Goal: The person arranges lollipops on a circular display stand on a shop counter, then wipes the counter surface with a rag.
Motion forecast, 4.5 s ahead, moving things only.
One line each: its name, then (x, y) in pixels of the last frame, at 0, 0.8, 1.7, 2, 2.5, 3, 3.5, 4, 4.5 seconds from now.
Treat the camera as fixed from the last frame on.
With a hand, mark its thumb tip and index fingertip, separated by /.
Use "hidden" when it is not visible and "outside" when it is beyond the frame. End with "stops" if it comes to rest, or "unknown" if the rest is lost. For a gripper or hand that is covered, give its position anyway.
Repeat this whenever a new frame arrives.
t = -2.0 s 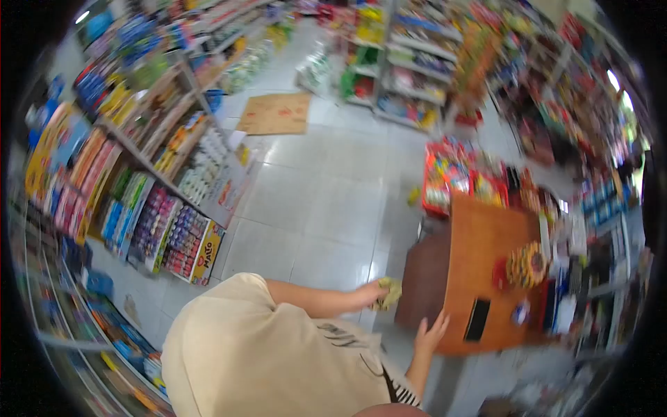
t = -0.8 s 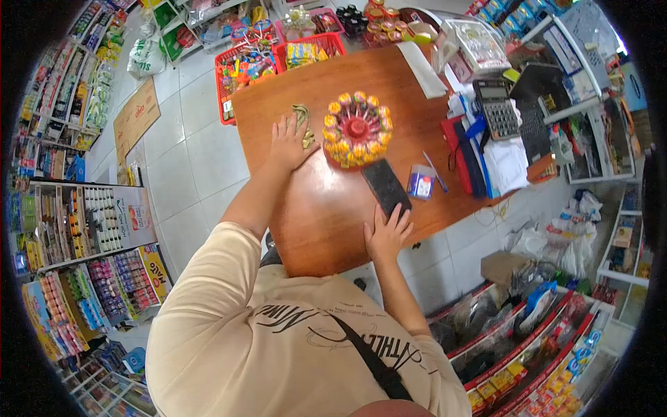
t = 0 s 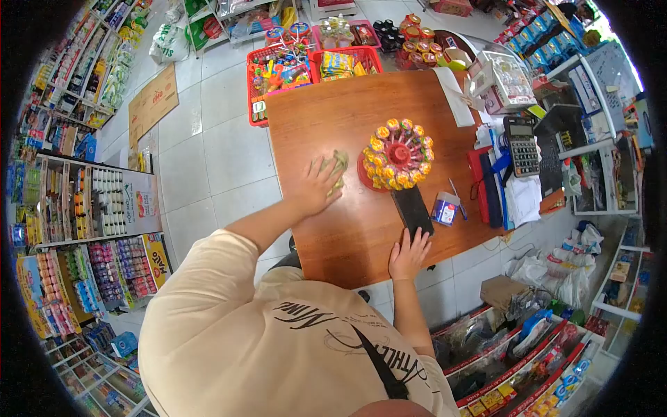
green cleaning rag: (336, 170) (348, 230) (343, 247) (330, 208) (303, 134) (358, 211) (363, 202) stops
left hand: (339, 194)/(339, 170) (286, 246)/(301, 221) (274, 208)/(269, 208) (281, 180)/(279, 180) (274, 65)/(272, 65) (274, 58)/(275, 60) (281, 62)/(275, 61) (274, 44)/(274, 46) (288, 56)/(285, 57)
right hand: (397, 244)/(407, 229) (321, 238)/(341, 223) (322, 264)/(332, 247) (308, 232)/(319, 212) (285, 166)/(295, 151) (339, 231)/(355, 220) (343, 221)/(359, 211) stops

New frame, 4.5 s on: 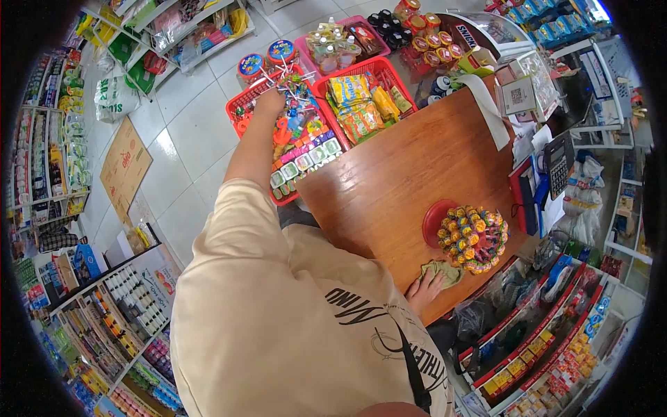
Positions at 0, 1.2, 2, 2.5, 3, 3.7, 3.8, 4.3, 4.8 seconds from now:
green cleaning rag: (442, 273) (435, 287) stops
round red lollipop display stand: (469, 237) (472, 232) (482, 251) (451, 260) (464, 297) (453, 263) (453, 261) (449, 257) (449, 256)
green and yellow lollipop: hidden (489, 245) hidden hidden (484, 284) (479, 255) (476, 252) (471, 244) (470, 245)
blue and yellow lollipop: hidden (503, 251) (496, 245) (467, 254) (466, 254) (466, 253) (465, 252) (462, 245) (458, 247)
left hand: (283, 95)/(277, 96) (498, 258)/(509, 239) (486, 247)/(499, 239) (458, 251)/(475, 238) (476, 287)/(496, 256) (456, 253)/(465, 248) (455, 254)/(465, 248) (450, 248)/(464, 242) (448, 252)/(461, 245)
right hand: (417, 281)/(429, 268) (479, 253)/(473, 237) (502, 239)/(500, 224) (476, 250)/(480, 235) (477, 291)/(494, 277) (472, 263)/(486, 252) (469, 260)/(483, 248) (467, 252)/(476, 239) (466, 253)/(475, 240)

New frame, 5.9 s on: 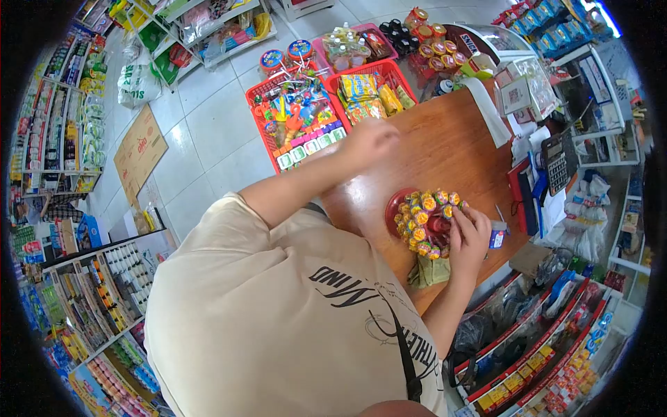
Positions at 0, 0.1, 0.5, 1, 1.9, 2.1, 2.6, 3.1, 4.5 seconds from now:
blue-green and yellow lollipop: hidden hidden hidden hidden hidden hidden hidden (461, 159) (477, 294)
left hand: (396, 142)/(395, 136) (369, 112)/(367, 107) (321, 93)/(319, 90) (319, 97)/(317, 95) (291, 85)/(292, 76) (298, 82)/(299, 78) (316, 88)/(313, 82) (459, 153)/(453, 157) unknown
right hand: (456, 221)/(457, 209) (455, 223)/(456, 210) (452, 223)/(455, 212) (454, 222)/(458, 209) (474, 237)/(483, 222) (476, 242)/(485, 228) (467, 270)/(481, 264) (465, 293)/(489, 293) (464, 285)/(481, 283)

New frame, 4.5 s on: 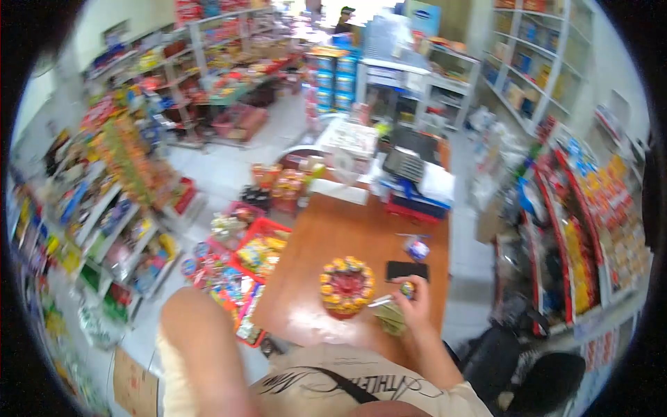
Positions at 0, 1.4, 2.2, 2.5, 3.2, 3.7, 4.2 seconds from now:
blue-green and yellow lollipop: (407, 289) (385, 291) (367, 272) (364, 274) hidden hidden hidden
right hand: (391, 294)/(400, 282) (377, 297)/(376, 281) (365, 276)/(370, 267) (361, 280)/(365, 270) (361, 280)/(363, 267) (363, 280)/(364, 265) (383, 281)/(384, 267)

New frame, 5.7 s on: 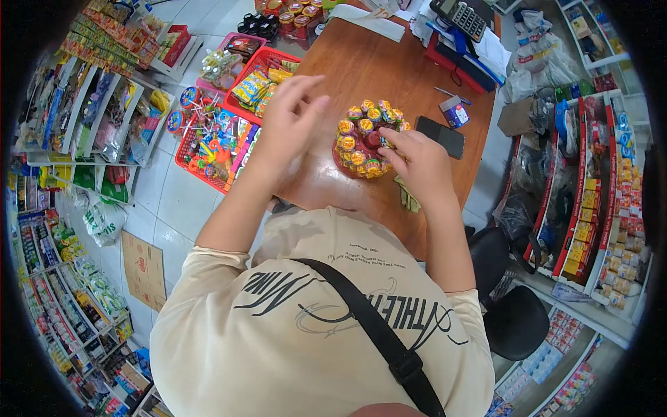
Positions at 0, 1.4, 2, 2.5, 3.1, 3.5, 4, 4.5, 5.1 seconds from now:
bunch of wrapped lollipops: hidden hidden hidden hidden (205, 106) (195, 111) (242, 101) (353, 174) (334, 145)
left hand: (324, 102)/(321, 81) (197, 134)/(193, 134) (199, 114)/(199, 114) (211, 110)/(207, 110) (207, 114)/(202, 113) (199, 107)/(199, 110) (245, 99)/(256, 102) (356, 186)/(365, 176) (337, 155)/(341, 126)
right hand: (384, 152)/(384, 132) (372, 156)/(368, 134) (393, 145)/(399, 124) (390, 149)/(392, 129) (392, 148)/(394, 131) (404, 150)/(403, 134) (395, 155)/(392, 136) (408, 181)/(413, 165) (405, 140)/(409, 128)

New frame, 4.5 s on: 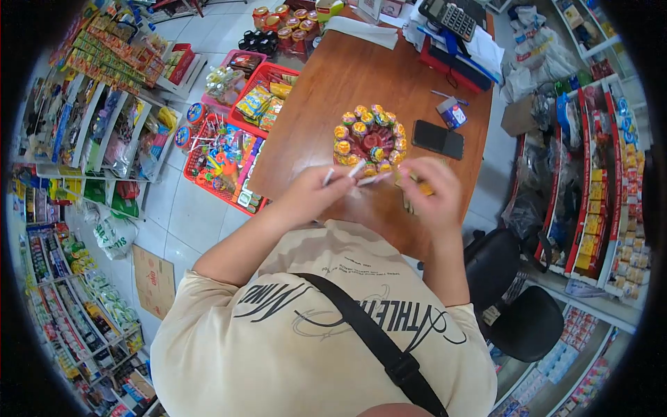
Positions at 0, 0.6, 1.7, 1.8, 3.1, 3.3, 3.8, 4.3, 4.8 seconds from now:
bunch of wrapped lollipops: (349, 175) (330, 149) (359, 146) (358, 147) hidden hidden hidden hidden hidden
pink and yellow lollipop: hidden hidden hidden hidden (410, 152) (402, 143) (390, 143) (390, 145) hidden
blue and yellow lollipop: hidden hidden hidden hidden hidden hidden hidden (439, 145) (400, 127)
left hand: (351, 186)/(361, 177) (333, 158)/(335, 131) (361, 148)/(368, 122) (360, 148)/(367, 122) (388, 133)/(391, 126) (385, 134)/(391, 125) (380, 130)/(385, 121) (365, 125)/(365, 118) (359, 147)/(364, 135)
right hand: (401, 178)/(405, 162) (398, 140)/(402, 128) (399, 147)/(404, 127) (399, 148)/(404, 129) (407, 160)/(416, 148) (401, 152)/(407, 142) (394, 155)/(395, 142) (434, 154)/(442, 135) (397, 137)/(403, 123)

